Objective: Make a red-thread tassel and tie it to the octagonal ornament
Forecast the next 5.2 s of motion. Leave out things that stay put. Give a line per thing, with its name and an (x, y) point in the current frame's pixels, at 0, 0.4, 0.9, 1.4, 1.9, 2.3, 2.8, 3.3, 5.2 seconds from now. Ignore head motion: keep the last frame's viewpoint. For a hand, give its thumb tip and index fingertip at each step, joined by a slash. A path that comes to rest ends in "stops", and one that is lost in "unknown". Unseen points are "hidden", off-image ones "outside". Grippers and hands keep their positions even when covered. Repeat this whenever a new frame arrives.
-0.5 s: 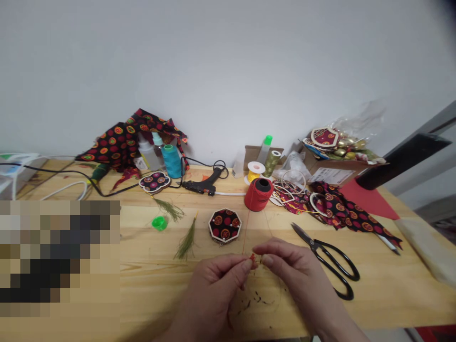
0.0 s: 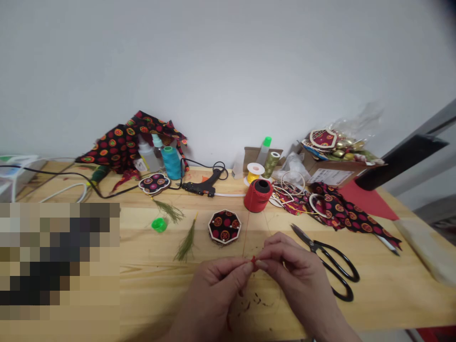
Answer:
red thread bundle (tassel): (253, 261) (255, 264) (253, 267) (253, 261) (252, 256) (256, 249) (251, 242) (234, 220) hidden
left hand: (258, 262)/(261, 283) (258, 262)/(265, 271) (260, 267)/(267, 269) (256, 257)/(258, 265) (251, 251)/(256, 266) (259, 251)/(259, 251) (257, 247)/(258, 262) (237, 226)/(242, 222) unknown
right hand: (258, 259)/(257, 266) (255, 271)/(250, 253) (252, 266)/(255, 268) (257, 251)/(259, 260) (259, 240)/(263, 250) (261, 232)/(264, 242) (254, 225)/(254, 234) (244, 228)/(228, 213) (309, 245)/(293, 231)

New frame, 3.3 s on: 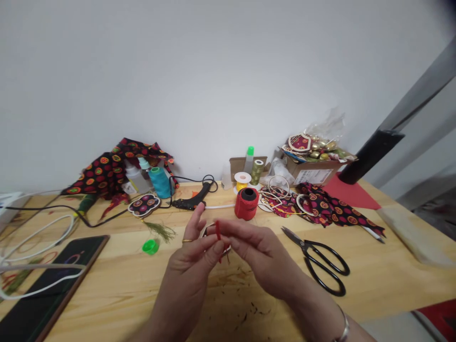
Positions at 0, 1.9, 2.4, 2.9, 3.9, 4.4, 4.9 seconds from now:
red thread bundle (tassel): (218, 233) hidden hidden (199, 284) (199, 273) (215, 272) (224, 302)
right hand: (227, 239)/(210, 227) (289, 247)/(272, 235) (248, 218)/(260, 200) (250, 209)/(249, 187) (216, 278)/(209, 289) (255, 256)/(256, 268) (254, 272)/(253, 288)

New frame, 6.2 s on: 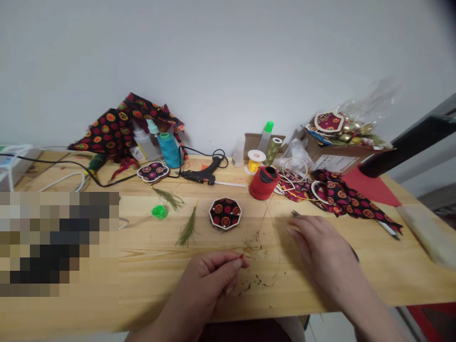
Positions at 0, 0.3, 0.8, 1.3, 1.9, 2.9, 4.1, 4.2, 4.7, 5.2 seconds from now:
red thread bundle (tassel): (242, 256) (239, 253) (236, 252) (235, 255) (236, 258) (232, 252) (237, 251) (241, 255) (232, 246) (242, 244)
black scissors: (295, 215) (321, 240) (296, 280) (277, 289) (272, 286) (278, 284) (334, 251) (338, 254) stops
left hand: (246, 256)/(250, 268) (242, 253)/(247, 262) (240, 252)/(244, 259) (240, 257)/(245, 265) (242, 260)/(251, 267) (235, 249)/(239, 258) (239, 251)/(243, 266) (243, 256)/(248, 271) (236, 248)/(244, 252) (250, 244)/(249, 261)
right hand: (295, 231)/(287, 226) (332, 250)/(324, 236) (303, 316)/(287, 290) (286, 322)/(276, 319) (285, 318)/(269, 317) (280, 314)/(278, 317) (325, 247)/(321, 250) (294, 244)/(283, 241) (252, 249)/(255, 261) (245, 251)/(241, 256)

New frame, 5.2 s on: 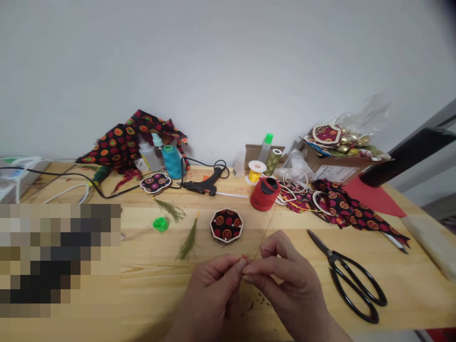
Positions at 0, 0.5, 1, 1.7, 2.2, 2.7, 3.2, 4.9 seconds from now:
red thread bundle (tassel): (244, 258) (247, 261) (247, 260) (249, 262) (253, 264) (238, 254) (230, 255) hidden
left hand: (252, 258)/(251, 276) (252, 259)/(253, 284) (252, 261)/(250, 291) (253, 258)/(251, 291) (256, 259)/(261, 267) (243, 256)/(250, 262) (232, 244)/(237, 245) unknown
right hand: (246, 266)/(243, 271) (248, 262)/(250, 268) (247, 263)/(241, 250) (250, 259)/(253, 269) (256, 250)/(257, 264) (263, 231)/(253, 229) (232, 268)/(222, 241) (293, 129)/(292, 136)

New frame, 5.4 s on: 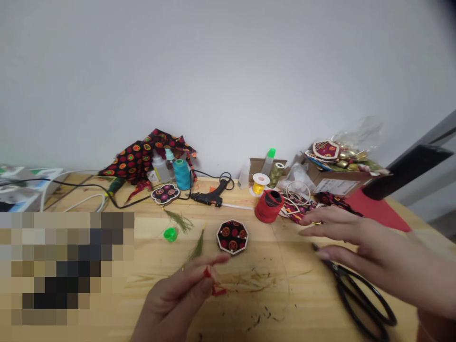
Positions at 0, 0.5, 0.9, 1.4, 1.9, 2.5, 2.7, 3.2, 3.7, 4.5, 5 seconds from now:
red thread bundle (tassel): (212, 283) (230, 264) (231, 267) (238, 266) (239, 269) (253, 294) (260, 290) (257, 286) (237, 329) (228, 327) (235, 335)
left hand: (217, 271)/(217, 285) (232, 260)/(239, 268) (236, 261)/(237, 277) (220, 261)/(222, 263) (213, 270)/(215, 273) (259, 298)/(265, 261) (261, 293)/(274, 284) (260, 283)/(263, 302) (252, 275)/(254, 289) (247, 276)/(247, 285) (248, 292)/(257, 306)
right hand: (315, 252)/(297, 240) (237, 269)/(220, 245) (246, 268)/(241, 283) (277, 256)/(277, 269) (285, 253)/(288, 270) (264, 289)/(264, 308) (266, 288)/(269, 310) (271, 271)/(264, 276) (354, 295)/(350, 291) unknown

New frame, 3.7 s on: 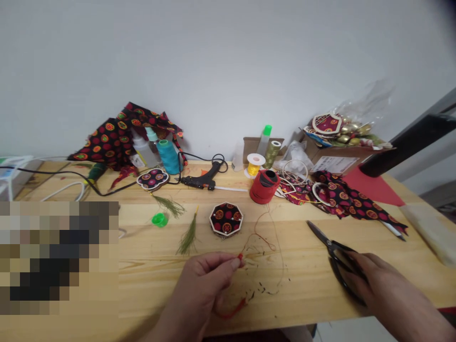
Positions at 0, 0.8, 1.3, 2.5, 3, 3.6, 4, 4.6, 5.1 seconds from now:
red thread bundle (tassel): (228, 309) (218, 309) (226, 314) (229, 314) (222, 302) (220, 302) (219, 304) (220, 306) (222, 308)
black scissors: (342, 258) hidden hidden (276, 293) (278, 308) (317, 251) (334, 243) (331, 248) (331, 248)
left hand: (244, 256)/(246, 269) (238, 258)/(239, 266) (240, 272)/(249, 285) (243, 273)/(254, 278) (233, 248)/(238, 251) (232, 249)/(234, 256) (231, 248)/(234, 257) (233, 252)/(237, 258) (238, 251)/(245, 261)

